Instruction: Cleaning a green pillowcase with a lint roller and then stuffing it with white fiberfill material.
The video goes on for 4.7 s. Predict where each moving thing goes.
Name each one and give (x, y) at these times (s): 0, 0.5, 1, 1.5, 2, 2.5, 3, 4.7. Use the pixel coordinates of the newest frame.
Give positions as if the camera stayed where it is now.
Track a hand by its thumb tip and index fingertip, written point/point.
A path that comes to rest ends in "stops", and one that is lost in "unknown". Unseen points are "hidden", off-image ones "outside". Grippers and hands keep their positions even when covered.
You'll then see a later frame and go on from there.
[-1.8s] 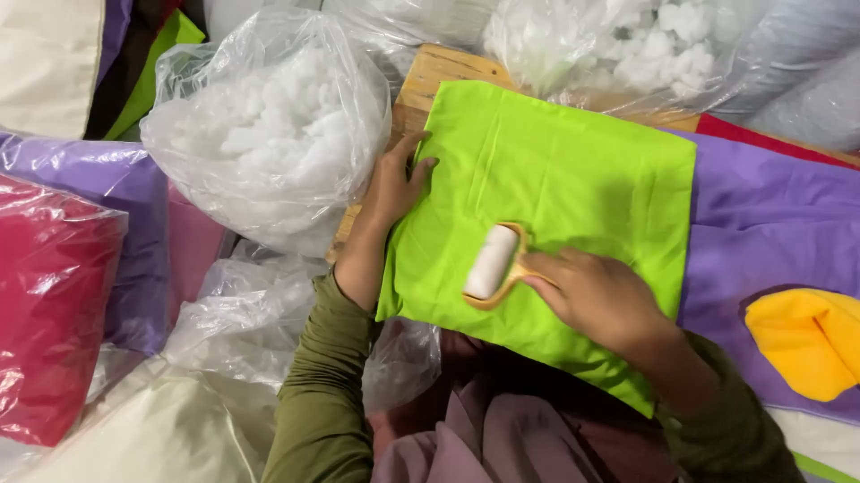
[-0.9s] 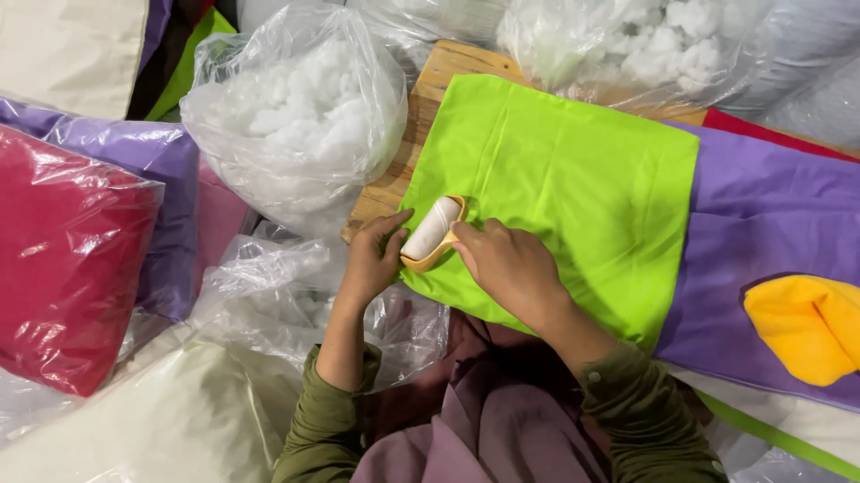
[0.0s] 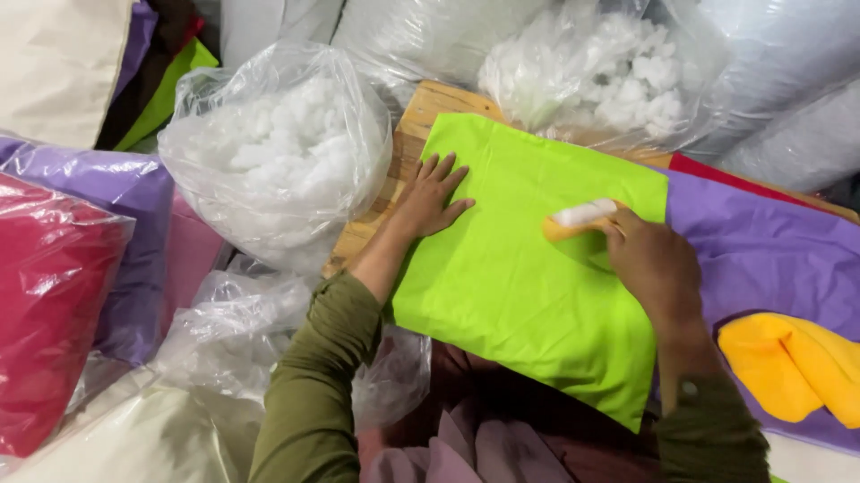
green pillowcase: (535, 262) (529, 257) (531, 257) (535, 253) (529, 261) (524, 262) (527, 256) (657, 118)
lint roller with tan handle: (589, 219) (576, 208) (641, 243) (619, 182) (744, 214) (750, 205) stops
left hand: (471, 202)/(466, 167) (459, 194)/(453, 168) (466, 197)/(459, 168) (465, 190)/(458, 158) (467, 142)/(455, 109) (460, 138)/(466, 124) (502, 169)/(519, 143) (515, 52)/outside
right hand: (607, 227)/(611, 208) (596, 220)/(602, 203) (664, 264)/(673, 247) (633, 191)/(634, 181) (779, 247)/(787, 235) (624, 184)/(632, 158) (624, 184)/(636, 145) (737, 132)/(806, 86)

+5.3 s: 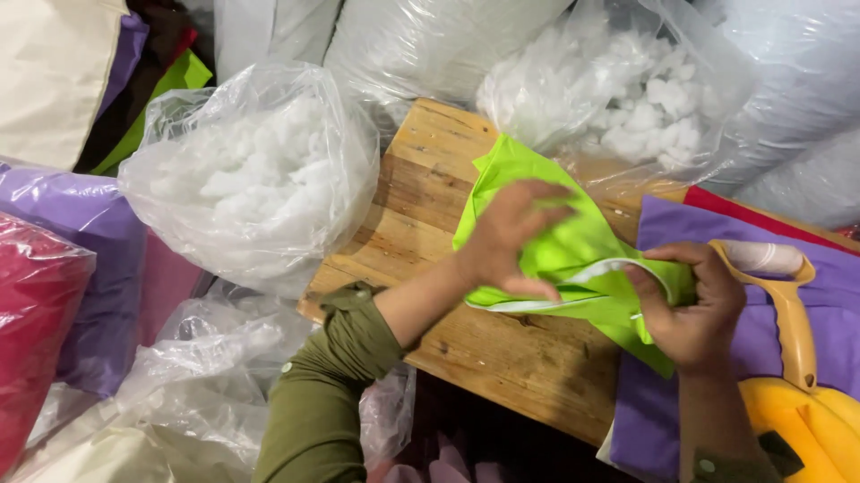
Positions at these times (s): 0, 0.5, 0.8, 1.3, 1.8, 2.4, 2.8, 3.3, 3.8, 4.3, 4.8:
green pillowcase: (571, 255) (561, 257) (612, 248) (602, 224) (578, 229) (573, 224) (587, 238) (616, 244) (582, 235) (559, 238) (568, 236)
small tuft of white fiberfill: hidden hidden hidden hidden hidden hidden hidden hidden (499, 263) (426, 287) (426, 287)
left hand: (563, 302)/(575, 213) (494, 186)/(498, 201) (508, 204)/(517, 175) (494, 180)/(498, 176) (458, 151)/(485, 145) (486, 155)/(503, 150) (485, 176)/(503, 171) (513, 240)/(523, 240) (481, 173)/(497, 171) (471, 146)/(498, 164) (457, 138)/(479, 132)
right hand: (632, 263)/(655, 258) (661, 288)/(659, 246) (775, 256)/(774, 224) (783, 242)/(781, 219) (729, 233)/(705, 222) (668, 254)/(664, 232) (692, 254)/(693, 212) (753, 241)/(740, 216) (714, 247)/(698, 229) (648, 290)/(645, 284) (687, 244)/(672, 223)

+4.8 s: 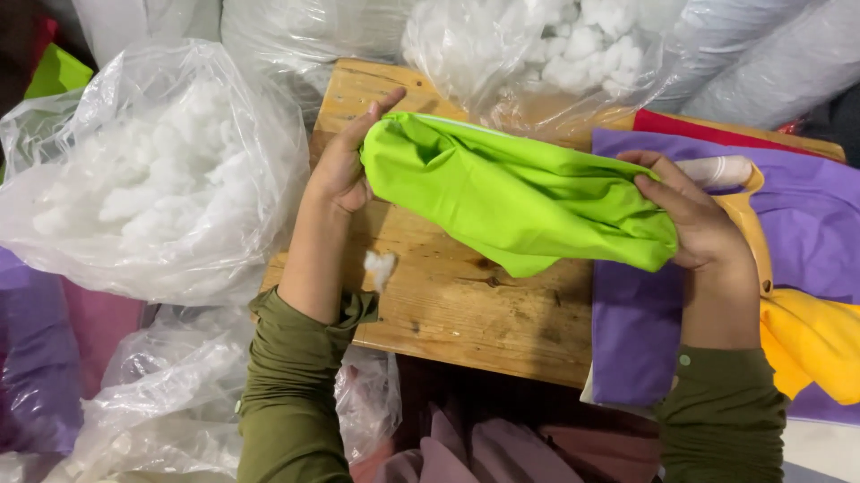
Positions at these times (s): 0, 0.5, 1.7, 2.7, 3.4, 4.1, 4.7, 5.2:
green pillowcase: (517, 192) (505, 212) (527, 237) (549, 244) (511, 217) (526, 212) (531, 243) (565, 242)
left hand: (376, 106)/(404, 92) (498, 211)/(496, 211) (476, 226)/(457, 161) (455, 272)/(499, 183) (432, 181)/(416, 159) (412, 120)/(403, 129) (414, 185)/(389, 135) (437, 240)/(417, 171)
right hand: (638, 178)/(622, 158) (531, 230)/(505, 224) (610, 214)/(607, 217) (666, 247)/(662, 188) (601, 224)/(620, 175) (653, 204)/(664, 195) (633, 259)/(697, 165) (739, 207)/(700, 170)

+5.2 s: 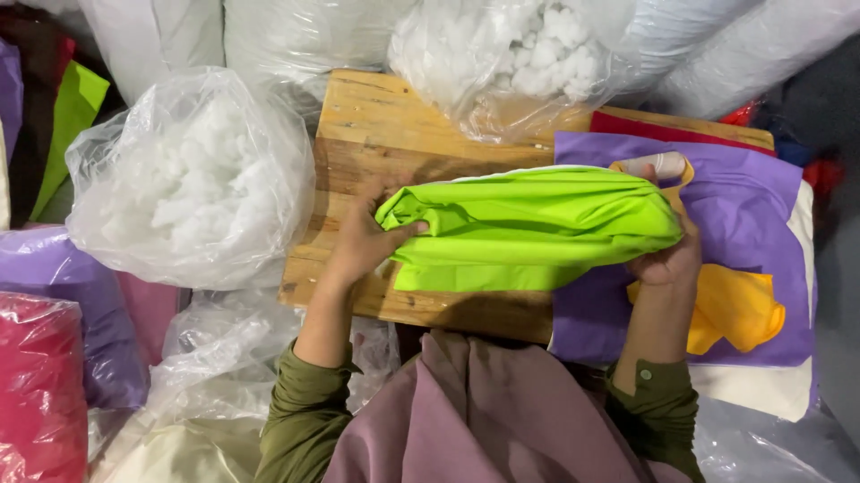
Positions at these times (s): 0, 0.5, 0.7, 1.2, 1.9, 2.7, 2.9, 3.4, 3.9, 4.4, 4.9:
green pillowcase: (527, 225) (498, 220) (535, 216) (506, 204) (487, 215) (498, 209) (497, 208) (489, 208) stops
small tuft of white fiberfill: (384, 256) (384, 256) (384, 256) (384, 256) (384, 256) (384, 256) (384, 256) (381, 258) (377, 259) (374, 261) (446, 205)
left hand: (425, 228)/(407, 172) (390, 186)/(390, 151) (439, 249)/(447, 206) (388, 177)/(398, 156) (389, 203)/(383, 153) (420, 233)/(426, 167) (408, 228)/(415, 155) (393, 200)/(413, 166) (417, 241)/(418, 194) (351, 208)/(343, 184) (332, 257)/(309, 226)
right hand: (662, 193)/(636, 162) (624, 206)/(621, 197) (651, 192)/(629, 183) (615, 229)/(615, 211) (584, 219)/(597, 198) (508, 225)/(496, 195) (521, 259)/(501, 178) (492, 255)/(481, 207) (502, 273)/(497, 192) (382, 271)/(364, 263) (441, 223)/(437, 221)

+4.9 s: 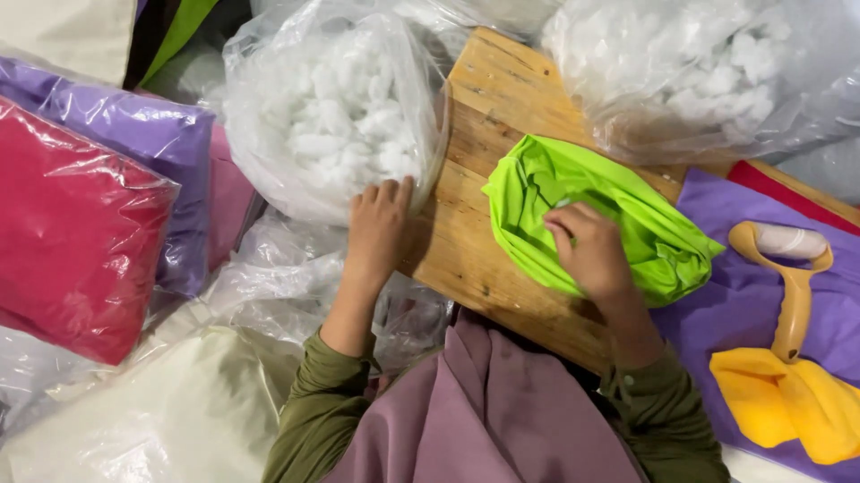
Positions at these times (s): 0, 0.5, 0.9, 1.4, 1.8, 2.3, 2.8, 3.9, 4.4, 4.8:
small tuft of white fiberfill: (562, 208) (560, 221) (559, 231) (559, 231) hidden hidden hidden hidden hidden hidden
handful of white fiberfill: hidden hidden (347, 168) (342, 126) (443, 80) (651, 199) (581, 233) (601, 222) (614, 212) (592, 224)
left hand: (419, 220)/(408, 182) (328, 186)/(282, 94) (355, 204)/(335, 149) (341, 194)/(310, 136) (461, 228)/(342, 74) (654, 231)/(691, 182) (574, 223)/(559, 217) (588, 232)/(617, 202) (574, 203)/(611, 186) (560, 220)/(558, 212)
right hand: (545, 223)/(542, 219) (361, 165)/(339, 139) (369, 176)/(347, 161) (354, 102)/(344, 77) (446, 92)/(463, 63) (634, 242)/(657, 195) (632, 265)/(615, 238) (594, 236)/(598, 221) (669, 227)/(655, 213) (647, 262)/(652, 268)

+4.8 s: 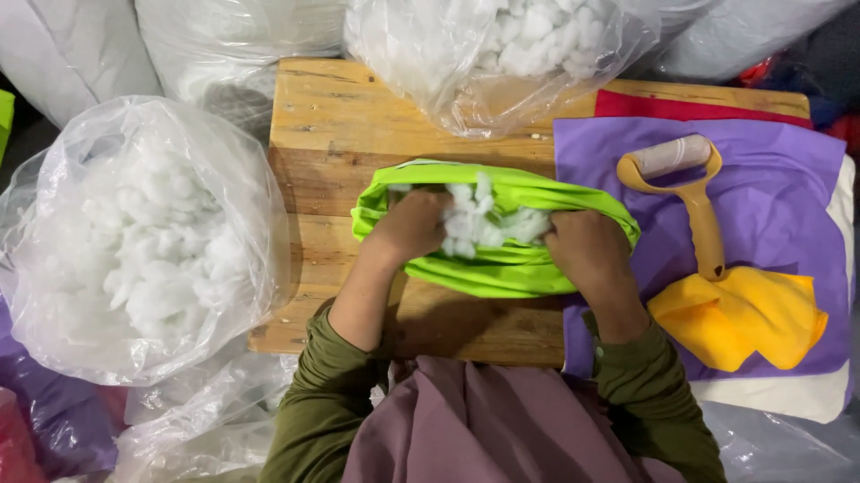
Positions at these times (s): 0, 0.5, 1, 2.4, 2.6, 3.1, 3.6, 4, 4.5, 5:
handful of white fiberfill: (484, 219) (474, 209) (477, 208) (436, 253) (436, 253) hidden hidden hidden hidden hidden
handful of white fiberfill: hidden hidden hidden (180, 269) (147, 280) (431, 215) (499, 220) (476, 201) (470, 205) (478, 207)
left hand: (449, 229)/(446, 220) (453, 222)/(470, 198) (458, 247)/(465, 201) (244, 307)/(125, 263) (228, 295)/(60, 278) (488, 281)/(418, 163) (502, 229)/(500, 206) (484, 197)/(478, 180) (452, 224)/(458, 176) (473, 215)/(478, 177)
right hand: (551, 235)/(560, 238) (501, 226)/(503, 212) (488, 227)/(488, 224) (216, 268)/(192, 269) (173, 261)/(123, 271) (440, 205)/(432, 184) (515, 230)/(515, 210) (589, 224)/(568, 213) (527, 206)/(534, 166) (537, 215)/(529, 223)

